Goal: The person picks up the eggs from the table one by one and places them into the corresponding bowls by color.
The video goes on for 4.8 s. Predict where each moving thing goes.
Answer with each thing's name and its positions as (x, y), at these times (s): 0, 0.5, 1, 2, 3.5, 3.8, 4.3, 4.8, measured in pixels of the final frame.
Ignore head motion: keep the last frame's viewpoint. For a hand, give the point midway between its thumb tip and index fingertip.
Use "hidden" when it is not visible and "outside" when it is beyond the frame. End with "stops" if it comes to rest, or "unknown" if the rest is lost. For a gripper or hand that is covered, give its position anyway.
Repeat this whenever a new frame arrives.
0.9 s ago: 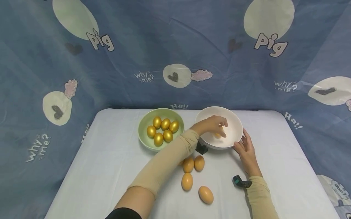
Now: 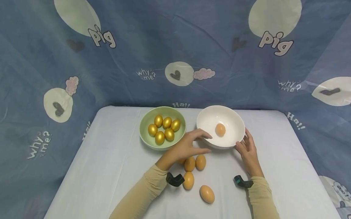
brown egg: (188, 180) (188, 180) (189, 182) (193, 186) (191, 169) (193, 164) (200, 151) (209, 135)
left hand: (205, 144) (192, 164) (188, 176) (192, 187) (189, 169) (190, 164) (197, 151) (205, 135)

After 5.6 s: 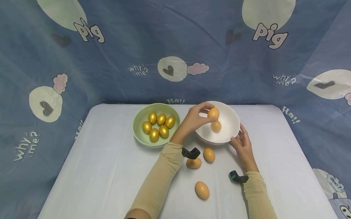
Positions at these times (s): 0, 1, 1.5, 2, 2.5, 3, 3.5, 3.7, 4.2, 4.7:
brown egg: (213, 114) (226, 112) (227, 119) (211, 133) stops
left hand: (211, 113) (224, 113) (223, 121) (221, 121) (221, 117) (211, 120) (197, 132) (193, 139) (197, 155) (193, 165)

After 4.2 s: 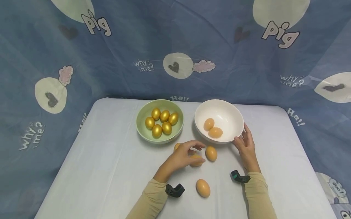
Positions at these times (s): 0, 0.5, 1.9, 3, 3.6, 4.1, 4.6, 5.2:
brown egg: (196, 161) (197, 163) (198, 162) (203, 140) (213, 124) (218, 115) (222, 109) (227, 111)
left hand: (199, 154) (196, 163) (196, 163) (201, 140) (211, 124) (216, 115) (220, 109) (225, 110)

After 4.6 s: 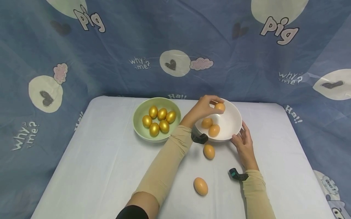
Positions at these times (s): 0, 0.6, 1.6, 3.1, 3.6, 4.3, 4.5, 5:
brown egg: (220, 108) (225, 109) (221, 122) stops
left hand: (217, 107) (223, 108) (220, 114) (207, 139) (202, 161) (203, 183) (203, 187) (200, 192)

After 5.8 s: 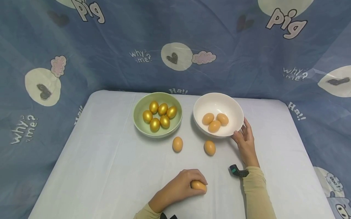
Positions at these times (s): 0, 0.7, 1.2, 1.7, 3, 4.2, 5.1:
brown egg: (199, 186) (199, 174) (203, 152) (208, 139) (219, 109) (218, 110) (214, 111)
left hand: (201, 188) (201, 175) (205, 153) (209, 138) (220, 107) (216, 109) (214, 109)

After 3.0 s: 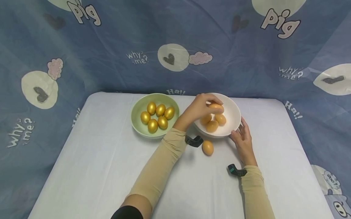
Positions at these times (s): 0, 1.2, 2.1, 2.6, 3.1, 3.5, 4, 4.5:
brown egg: (207, 147) (207, 147) (207, 147) (207, 147) (207, 147) (207, 147) (208, 148) (210, 156)
left hand: (217, 107) (213, 109) (212, 109) (210, 111) (203, 123) (200, 135) (204, 148) (211, 157)

